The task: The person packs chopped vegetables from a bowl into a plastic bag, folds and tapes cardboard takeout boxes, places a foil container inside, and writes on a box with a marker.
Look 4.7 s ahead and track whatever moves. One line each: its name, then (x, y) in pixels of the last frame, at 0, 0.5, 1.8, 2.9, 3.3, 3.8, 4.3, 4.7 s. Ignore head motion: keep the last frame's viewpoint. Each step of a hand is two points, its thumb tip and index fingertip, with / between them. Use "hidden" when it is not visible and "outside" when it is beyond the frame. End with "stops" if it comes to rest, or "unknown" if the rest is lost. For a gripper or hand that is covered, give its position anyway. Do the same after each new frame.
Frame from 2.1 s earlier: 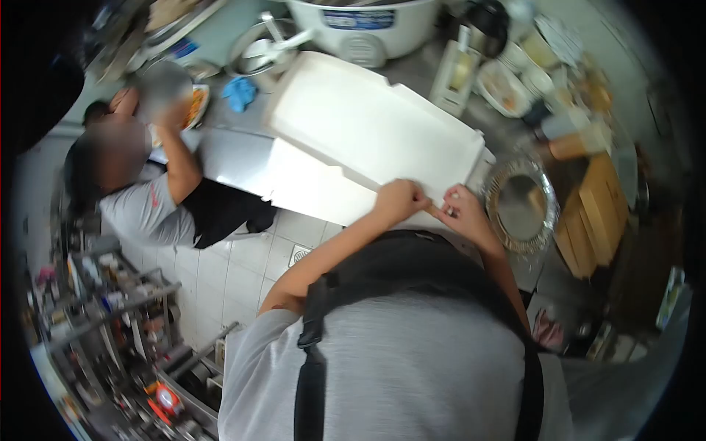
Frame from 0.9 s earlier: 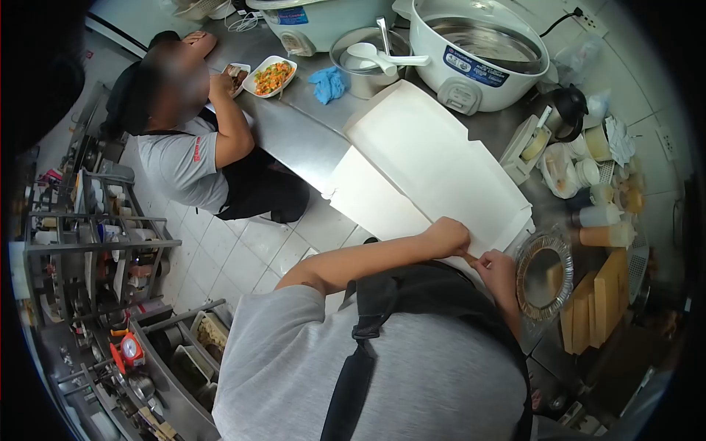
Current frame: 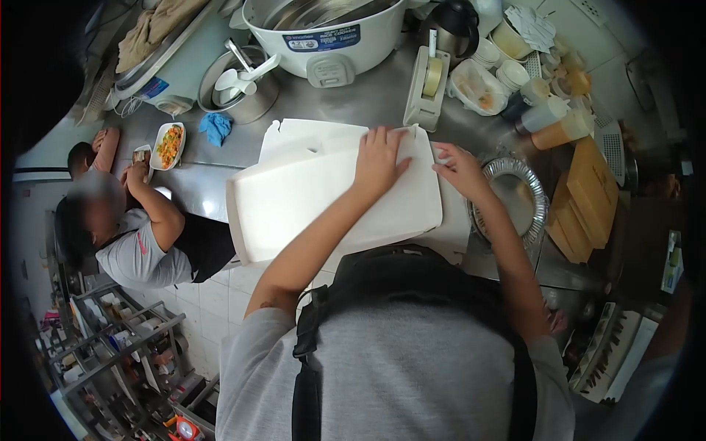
brown takeout box with white interior: (331, 198) (333, 199) (328, 205) (338, 207) (318, 151) (348, 188) (350, 195) (346, 173)
left hand: (408, 157)/(405, 136) (412, 148)/(414, 141) (375, 163)/(373, 161) (351, 155)/(347, 150) (236, 136)/(241, 129) (294, 191)/(288, 189) (307, 190)/(297, 194) (300, 178)/(294, 182)
right hand: (435, 168)/(437, 145) (419, 147)/(423, 139) (432, 159)/(427, 157) (437, 149)/(435, 140) (449, 173)/(447, 149) (399, 156)/(407, 154) (384, 175)/(389, 168) (416, 166)/(422, 149)

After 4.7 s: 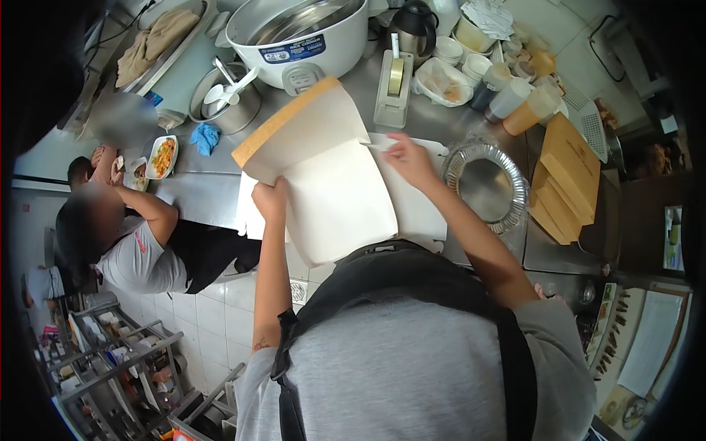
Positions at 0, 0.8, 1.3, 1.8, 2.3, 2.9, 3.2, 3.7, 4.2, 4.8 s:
brown takeout box with white interior: (322, 171) (326, 164) (324, 150) (325, 143) (327, 148) (327, 152) (351, 182) (351, 201) (339, 180) (345, 189)
round foil pan: (485, 189) (485, 187) (356, 182) (344, 193) (351, 193) (349, 201) (354, 224) hidden hidden hidden
left hand: (280, 178)/(275, 183) (285, 175)/(281, 179) (285, 176)/(281, 176) (281, 173)/(276, 166) (287, 173)/(278, 173) (270, 164)/(286, 160) (293, 183)/(289, 172) (300, 225)/(308, 217) (308, 221)/(311, 221) (317, 236)/(313, 230)
right hand: (384, 155)/(389, 140) (452, 184)/(460, 181) (351, 219)/(352, 217) (372, 177)/(378, 147) (372, 136)/(379, 120) (369, 127)/(355, 132) (366, 134)/(357, 149) (398, 197)/(390, 189) (380, 176)/(378, 170) (399, 199)/(393, 198)

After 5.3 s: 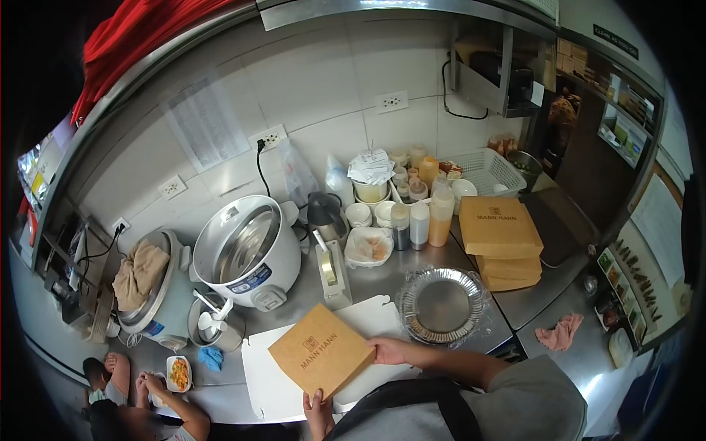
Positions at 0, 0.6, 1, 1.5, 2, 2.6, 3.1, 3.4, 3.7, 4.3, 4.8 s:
brown takeout box with white interior: (321, 352) (320, 353) (320, 352) (315, 349) (503, 199) (498, 213) stops
flat white box blanks: (287, 375) (287, 375) (287, 375) (287, 375) (287, 375) (287, 375) (287, 375) (329, 362) (327, 368) (323, 371) (286, 385)
left hand: (315, 392)/(311, 384) (318, 389)/(307, 386) (324, 387)/(297, 385) (326, 396)/(317, 389) (366, 394)/(355, 372) (380, 389)/(371, 368) (380, 391)/(371, 377) (368, 390)/(360, 382) (384, 398)/(372, 375) (324, 405)/(301, 418) (309, 411)/(304, 409)
right hand: (366, 343)/(357, 345) (354, 379)/(333, 361) (342, 378)/(325, 355) (358, 354)/(357, 335) (529, 226)/(537, 218) (491, 248)/(494, 236) (407, 360)/(396, 347) (409, 369)/(396, 359) (406, 380)/(394, 378) (353, 334)/(354, 314) (347, 359)/(332, 327)

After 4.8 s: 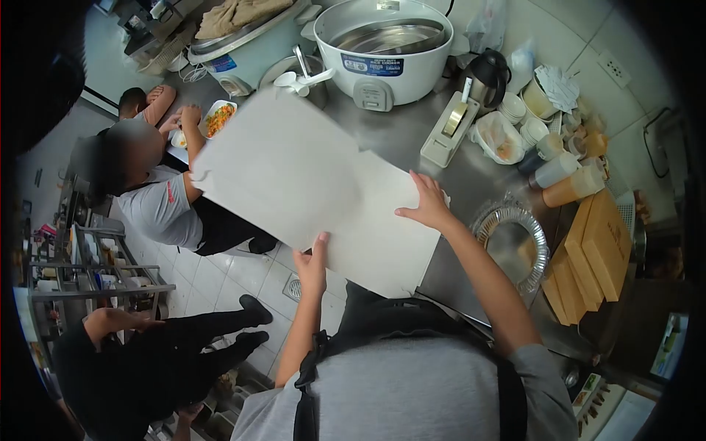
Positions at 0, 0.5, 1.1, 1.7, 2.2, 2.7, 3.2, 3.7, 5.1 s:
flat white box blanks: (318, 190) (333, 67) (374, 85) (322, 128) (364, 198) (373, 196) (353, 185) stops
small cardboard carton with handwriting: hidden hidden hidden hidden hidden hidden hidden (456, 243) (413, 252)
left hand: (323, 234)/(319, 227) (280, 177)/(265, 168) (334, 157)/(319, 150) (308, 201)/(307, 189) (373, 251)/(356, 236) (366, 245)/(365, 245) (407, 219)/(410, 186) (432, 298)/(401, 142) (407, 282)/(412, 278)
right hand: (399, 212)/(412, 172) (443, 141)/(447, 121) (464, 149)/(463, 135) (543, 119)/(570, 76) unknown

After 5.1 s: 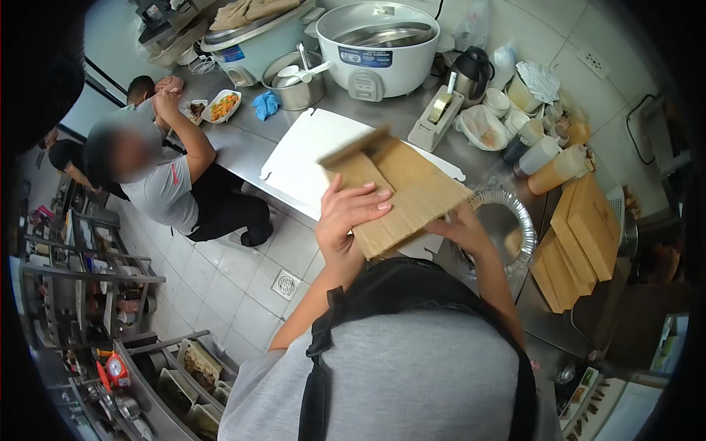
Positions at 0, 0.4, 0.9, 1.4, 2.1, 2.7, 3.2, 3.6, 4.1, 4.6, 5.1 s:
small cardboard carton with handwriting: (392, 193) (366, 179) (393, 182) (387, 204) (386, 205) (390, 163) (251, 171) (233, 145) (240, 138) (243, 134) (243, 134)
left hand: (385, 214)/(389, 208) (360, 194)/(365, 188) (373, 195)/(359, 175) (380, 211)/(386, 196) (399, 212)/(410, 205) (320, 185)/(334, 168) (232, 166)/(237, 154) (213, 138)/(217, 136) (219, 131)/(222, 123) (188, 115)/(193, 111) (223, 76)/(227, 70)
right hand: (422, 226)/(430, 172) (414, 222)/(424, 184) (432, 188)/(422, 173) (424, 186)/(422, 179) (416, 207)/(429, 178) (425, 171)/(413, 164) (252, 138)/(258, 140) (244, 132)/(257, 117) (248, 132)/(261, 113) (356, 135)/(361, 131) (409, 167)/(408, 164)

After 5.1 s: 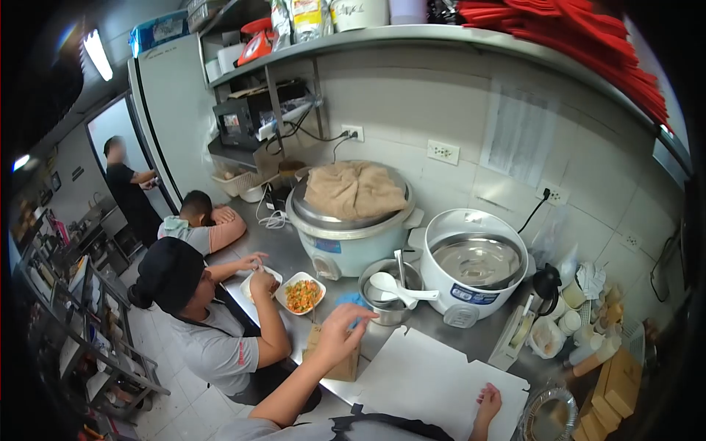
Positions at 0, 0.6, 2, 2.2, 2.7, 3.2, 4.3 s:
left hand: (366, 322)/(372, 317) (356, 369)/(322, 333) (371, 349)/(343, 304) (404, 364)/(389, 318) (433, 423)/(440, 404) (442, 426)/(449, 412) outside
right hand: (490, 387)/(488, 383) (486, 390)/(485, 385) (497, 398)/(496, 392) (519, 397)/(519, 391) (556, 393)/(550, 392) (605, 377)/(601, 377) unknown

